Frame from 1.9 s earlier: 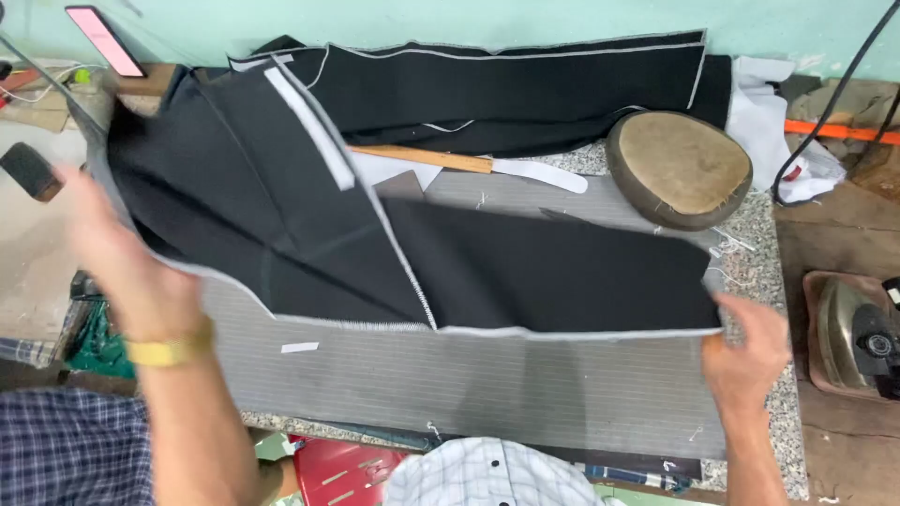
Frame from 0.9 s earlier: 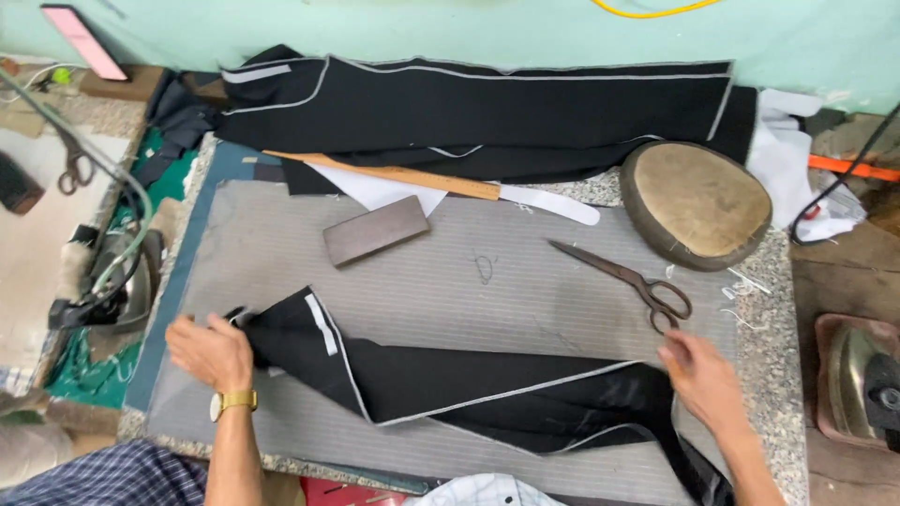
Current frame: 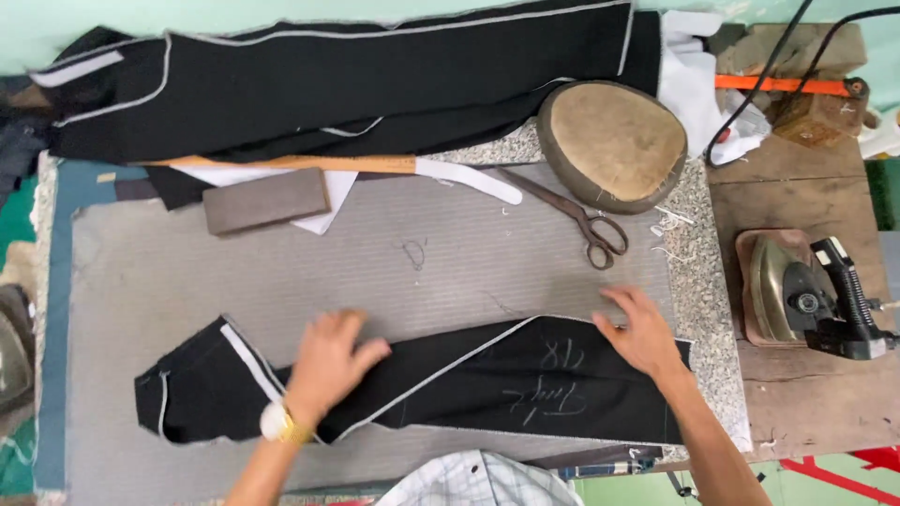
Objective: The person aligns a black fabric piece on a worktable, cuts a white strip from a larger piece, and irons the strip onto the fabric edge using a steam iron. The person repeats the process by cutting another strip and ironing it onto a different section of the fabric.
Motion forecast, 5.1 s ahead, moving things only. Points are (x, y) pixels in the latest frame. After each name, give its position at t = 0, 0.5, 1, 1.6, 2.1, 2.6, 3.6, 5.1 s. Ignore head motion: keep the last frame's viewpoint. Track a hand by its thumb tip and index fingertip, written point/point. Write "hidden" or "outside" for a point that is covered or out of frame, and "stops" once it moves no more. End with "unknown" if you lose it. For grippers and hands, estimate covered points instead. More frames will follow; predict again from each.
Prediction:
black trouser panel with chalk writing: (422, 379) (430, 390) (435, 403) (407, 304) (409, 300) (409, 306) (393, 307) (408, 383)
small white fabric scrap: outside outside outside outside (245, 503) (317, 364) (410, 146) (410, 146)
left hand: (389, 347)/(368, 319) (332, 419)/(335, 390) (195, 369)/(193, 370) (159, 404)/(168, 415) (274, 471)/(246, 458) (303, 367)/(312, 354) (372, 359)/(370, 317) (203, 490)/(229, 454)
right hand: (594, 318)/(599, 293) (642, 363)/(646, 349) (668, 353)/(663, 343) (657, 317)/(667, 312) (639, 345)/(649, 334) (625, 367)/(633, 348) (684, 312)/(691, 300) (657, 407)/(654, 392)

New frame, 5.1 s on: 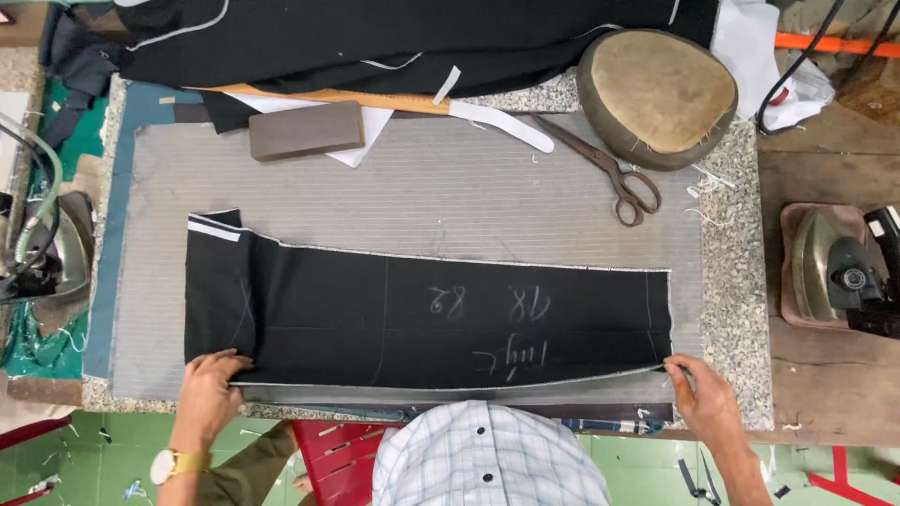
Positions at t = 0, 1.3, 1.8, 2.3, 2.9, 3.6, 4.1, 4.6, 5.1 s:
black trouser panel with chalk writing: (422, 320) (423, 293) (426, 291) (419, 303) (416, 295) (407, 294) (408, 300) (406, 296) (419, 296)
left hand: (226, 390)/(252, 363) (375, 330)/(376, 314) (295, 312)/(306, 297) (127, 293)/(150, 280) (323, 286)/(322, 266) (398, 389)/(396, 394) (447, 306)/(435, 270) (328, 269)/(314, 245) (247, 282)/(239, 271)
right hand: (672, 373)/(670, 360) (624, 328)/(621, 323) (639, 298)/(647, 276) (707, 315)/(705, 299) (611, 289)/(609, 278) (557, 375)/(559, 381) (511, 312)/(519, 275) (625, 302)/(643, 271) (638, 302)/(643, 296)

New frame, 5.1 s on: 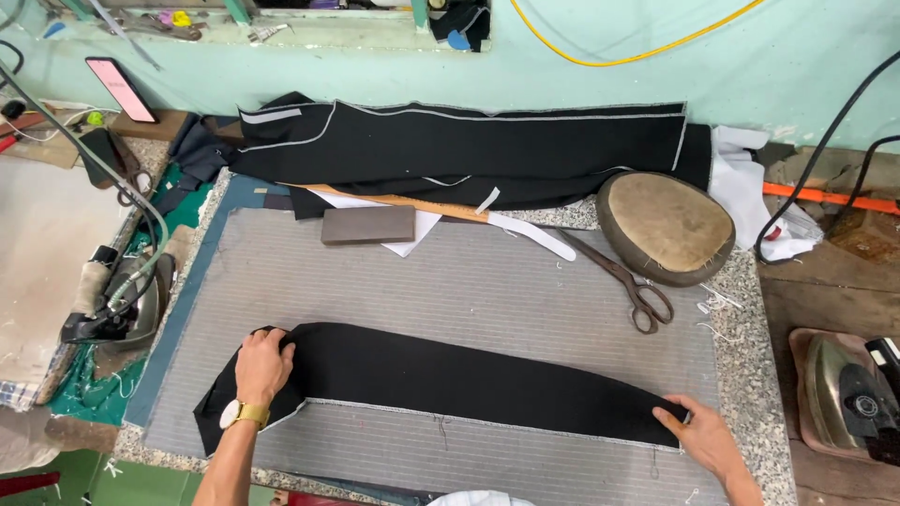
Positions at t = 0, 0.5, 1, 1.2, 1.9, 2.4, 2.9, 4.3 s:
black trouser panel with chalk writing: (443, 379) (449, 374) (459, 366) (479, 293) (503, 141) stops
left hand: (291, 346)/(285, 336) (279, 349)/(274, 346) (280, 318)/(276, 316) (269, 232)/(267, 241) (267, 412)/(275, 412) outside outside (514, 213)/(509, 197)
right hand: (656, 408)/(660, 404) (692, 403)/(687, 407) (697, 388)/(709, 408) (733, 311)/(745, 346) (584, 345)/(575, 345) (586, 352)/(577, 353) (577, 346)/(570, 347) (600, 337)/(613, 330)

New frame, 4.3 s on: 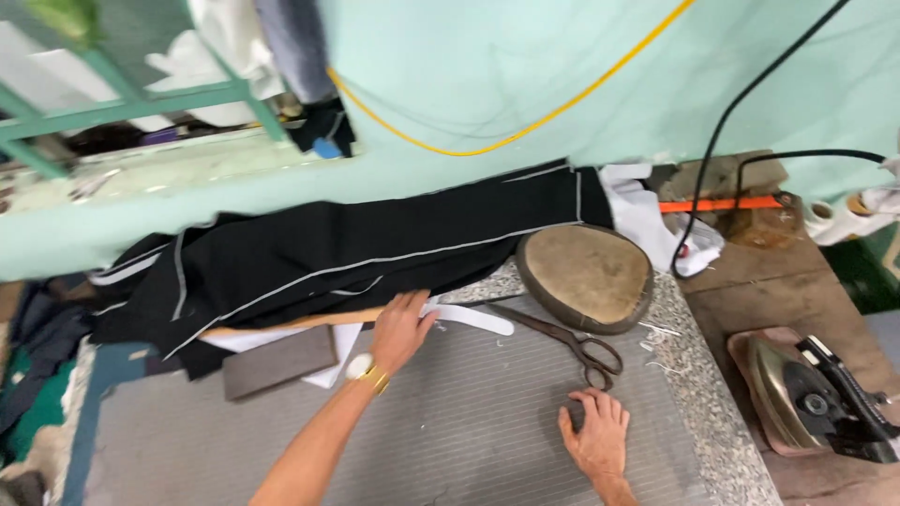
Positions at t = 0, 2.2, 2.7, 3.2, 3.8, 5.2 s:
black trouser panel with darts: hidden (422, 178) (374, 426) outside outside outside
left hand: (438, 312)/(428, 294) (319, 27)/(311, 90) unknown
right hand: (562, 410)/(573, 396) (562, 413)/(572, 395) (483, 412)/(516, 367) (635, 471)/(626, 450) (630, 503)/(628, 490) outside

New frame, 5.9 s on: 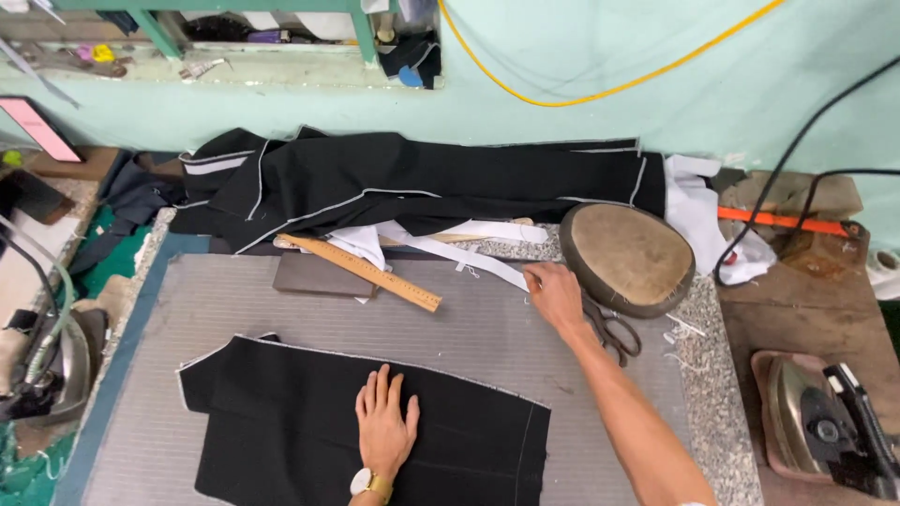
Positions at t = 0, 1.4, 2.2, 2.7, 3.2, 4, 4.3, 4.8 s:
folded white interfacing sheet: outside outside outside outside (434, 152) (584, 427) (580, 408) (602, 411)
left hand: (413, 398)/(400, 375) (412, 398)/(398, 374) (368, 277)/(369, 267) outside unknown
right hand: (528, 274)/(525, 278) (546, 243)/(540, 247) (528, 352)/(533, 342) (525, 349)/(530, 344) (522, 347)/(529, 336) (661, 434)/(657, 422) (561, 442)/(570, 411) (576, 463)/(585, 430)

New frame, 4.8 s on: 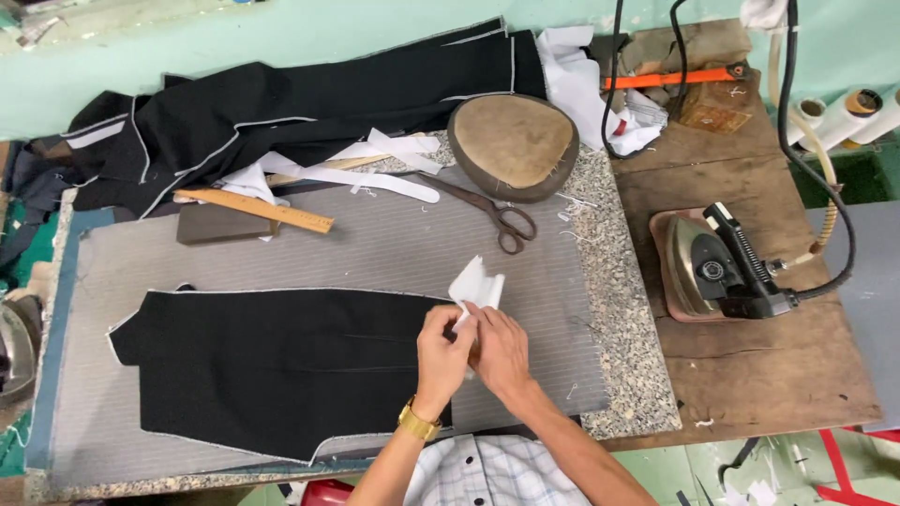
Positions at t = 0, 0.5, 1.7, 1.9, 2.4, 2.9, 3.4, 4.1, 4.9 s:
large tailor's scissors: (488, 208) (488, 208) (485, 208) (498, 224) (558, 367) (537, 394) (528, 371) stops
folded white interfacing sheet: (475, 290) (413, 266) (410, 323) stops
left hand: (467, 321)/(463, 319) (407, 313)/(378, 286) (463, 323)/(453, 293) (484, 311)/(479, 279) (481, 315)/(478, 284) (468, 324)/(466, 304) stops
right hand: (464, 343)/(468, 312) (426, 280)/(416, 278) (511, 246)/(499, 228) (518, 266)/(511, 241) (574, 415)/(559, 394) (539, 437)/(551, 418) (529, 414)/(546, 398) stops

